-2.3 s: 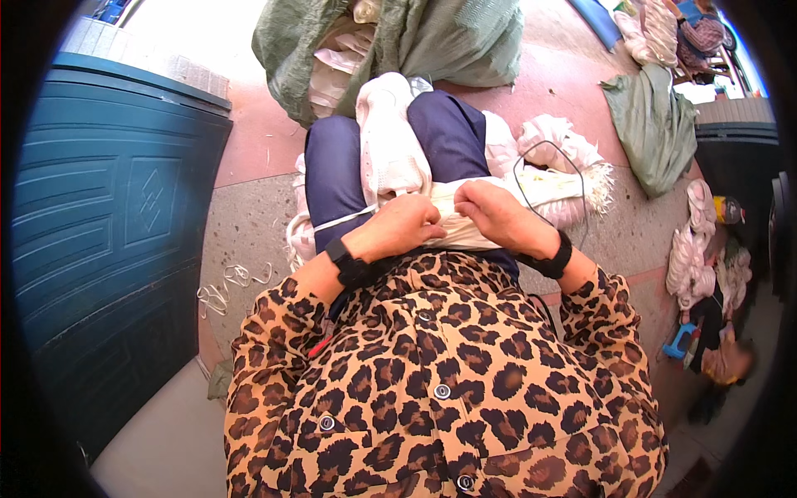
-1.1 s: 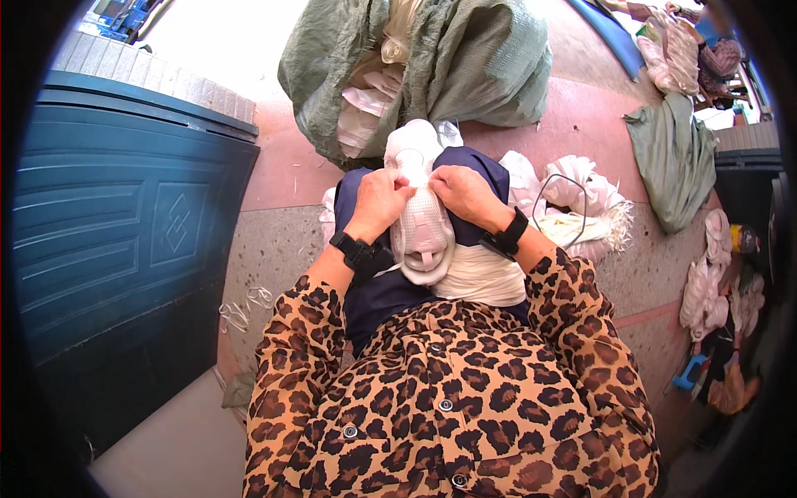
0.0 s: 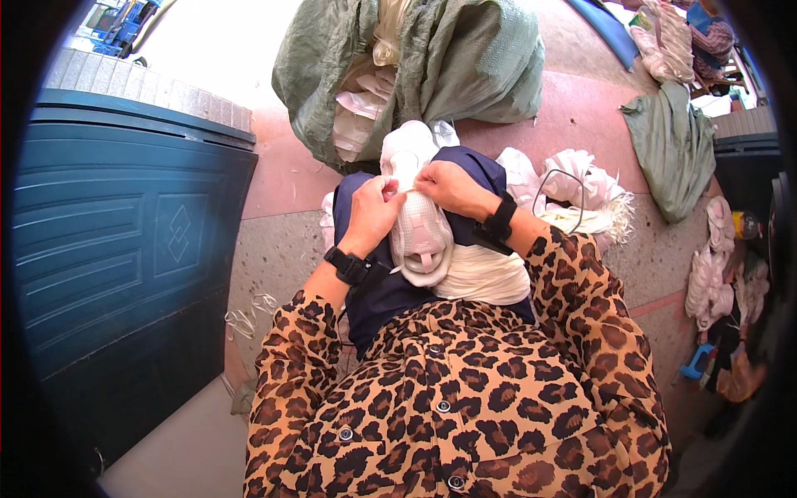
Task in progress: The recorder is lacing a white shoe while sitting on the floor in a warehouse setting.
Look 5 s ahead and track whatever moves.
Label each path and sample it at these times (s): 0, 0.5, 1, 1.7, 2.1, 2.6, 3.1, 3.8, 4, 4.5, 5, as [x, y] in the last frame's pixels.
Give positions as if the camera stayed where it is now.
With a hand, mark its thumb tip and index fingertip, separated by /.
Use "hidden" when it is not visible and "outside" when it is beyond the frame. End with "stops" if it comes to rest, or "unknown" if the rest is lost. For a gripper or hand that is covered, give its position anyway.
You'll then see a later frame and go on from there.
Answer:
white shoelace: [408, 190] [403, 177] [396, 188] [420, 186] [417, 183] [411, 182] [423, 185] [398, 195] [389, 188] [394, 181] [402, 182]
left hand: [403, 195]/[393, 184] [399, 189]/[396, 183] [95, 289]/[95, 287] [382, 189]/[383, 190] [419, 184]/[422, 191] [413, 182]/[417, 184] [422, 195]/[415, 196] [371, 208]/[375, 204] [379, 199]/[379, 198] [390, 194]/[386, 195] [403, 202]/[393, 194]
right hand: [420, 187]/[424, 194] [415, 185]/[409, 172] [514, 196]/[505, 180] [496, 163]/[489, 163] [438, 185]/[439, 186] [425, 186]/[429, 184] [436, 195]/[438, 192] [394, 263]/[387, 260] [396, 192]/[404, 180] [398, 182]/[411, 178] [409, 194]/[417, 204]

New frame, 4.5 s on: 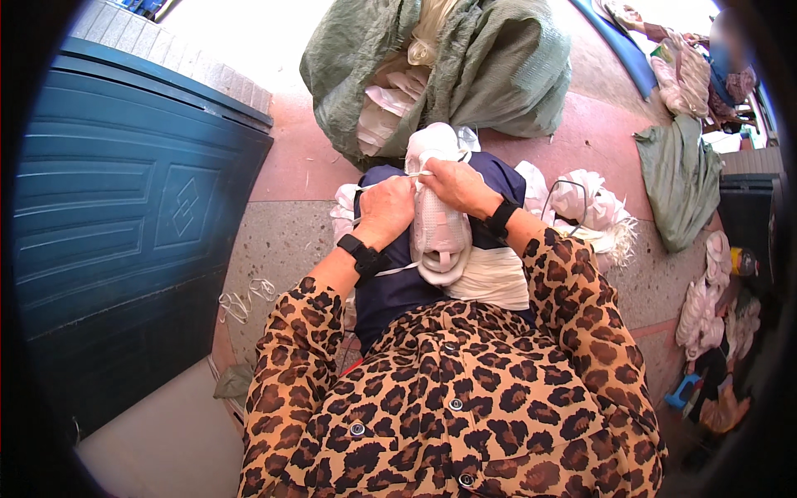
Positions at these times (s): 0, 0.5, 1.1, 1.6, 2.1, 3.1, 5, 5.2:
white shoelace: [418, 176] [427, 178] [417, 184] [468, 182] [438, 164] [468, 169] [439, 130] [449, 138]
left hand: [413, 188]/[408, 188] [426, 197]/[416, 188] [421, 198]/[420, 190] [478, 198]/[472, 198] [443, 184]/[440, 187] [411, 170]/[413, 164] [463, 171]/[467, 151] [451, 162]/[456, 148]
right hand: [422, 177]/[435, 175] [432, 189]/[438, 200] [424, 201]/[428, 200] [491, 165]/[492, 178] [448, 171]/[427, 172] [646, 16]/[619, 20] unknown

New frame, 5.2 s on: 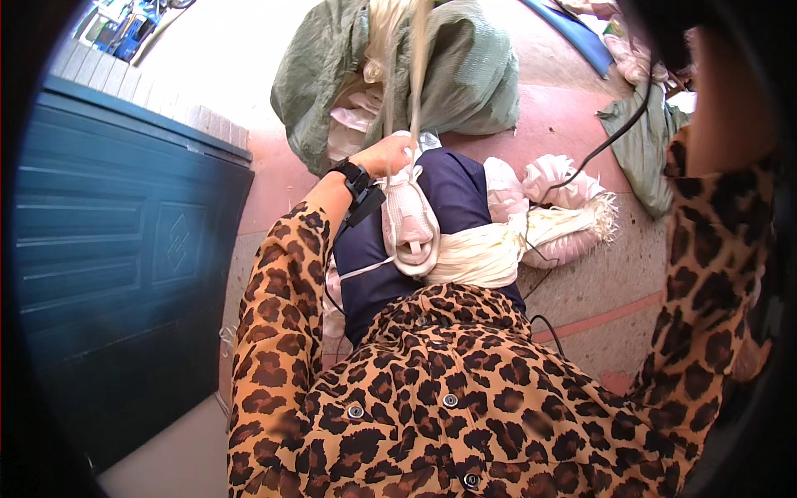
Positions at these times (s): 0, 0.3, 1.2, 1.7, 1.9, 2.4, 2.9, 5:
white shoelace: [405, 143] [404, 153] [401, 190] [394, 195] [392, 193] [396, 191] stops
left hand: [409, 164]/[413, 152] [403, 161]/[406, 150] [275, 186]/[283, 195] [369, 208]/[372, 212] [371, 205]/[369, 210] [375, 202]/[371, 205] [383, 199]/[379, 207] [389, 209]/[373, 208]

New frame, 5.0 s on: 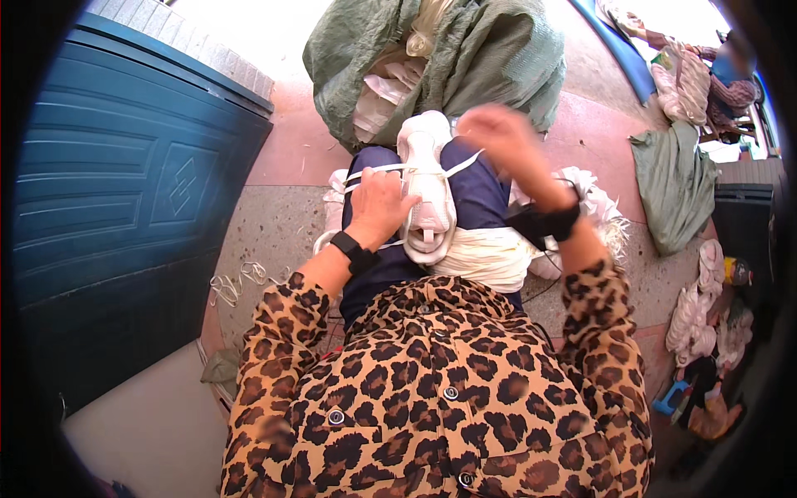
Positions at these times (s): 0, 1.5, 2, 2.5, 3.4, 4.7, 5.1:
white shoelace: [426, 172] [424, 168] [470, 164] [443, 169] [425, 182] stops
left hand: [411, 191]/[394, 187] [394, 154]/[395, 145] [455, 177]/[469, 163] [333, 78]/[335, 85] [389, 194]/[390, 195] [408, 208]/[393, 202] [399, 202]/[401, 195]
right hand: [475, 130]/[474, 131] [596, 113]/[589, 133] unknown

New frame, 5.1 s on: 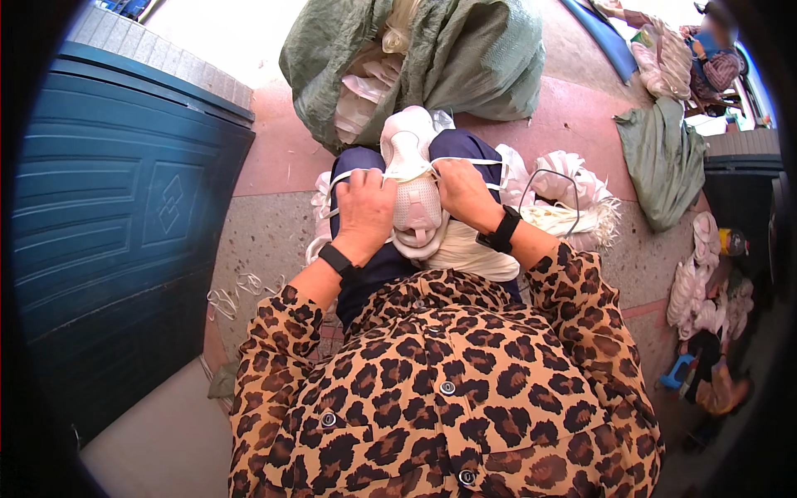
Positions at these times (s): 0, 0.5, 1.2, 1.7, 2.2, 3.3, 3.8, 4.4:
left hand: [386, 199]/[387, 192] [384, 133]/[390, 134] [404, 196]/[401, 194] [405, 192]/[403, 178] [411, 199]/[410, 181] [406, 220]/[414, 207] [401, 195]/[410, 169] [384, 193]/[390, 179]
right hand: [444, 179]/[442, 176] [440, 184]/[435, 181] [428, 139]/[430, 128] [432, 191]/[426, 172] [440, 180]/[437, 169] [421, 190]/[421, 189] [427, 180]/[422, 172] [435, 181]/[426, 167]

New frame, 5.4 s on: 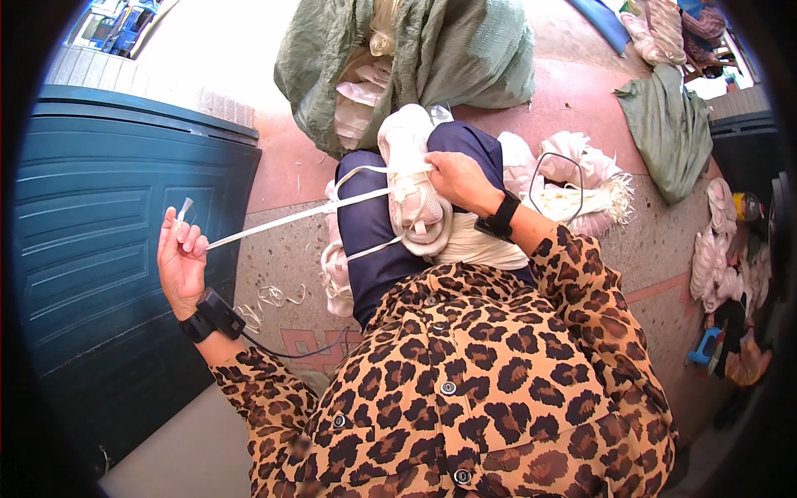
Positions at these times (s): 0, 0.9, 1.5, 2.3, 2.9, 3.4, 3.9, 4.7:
white shoelace: [389, 190] [405, 178] [405, 186] [404, 193] [434, 187] [413, 192] stops
left hand: [172, 222]/[172, 209] [392, 183]/[386, 169] [393, 194]/[388, 189] [386, 184]/[379, 180] [392, 177]/[387, 178] [255, 157]/[265, 161] [211, 184]/[222, 183] [383, 199]/[382, 202]
right hand: [434, 168]/[429, 163] [436, 176]/[424, 165] [430, 176]/[420, 167] [433, 215]/[427, 208] [680, 166]/[669, 165] [653, 154]/[639, 142] [589, 144]/[582, 136] [452, 188]/[451, 188]

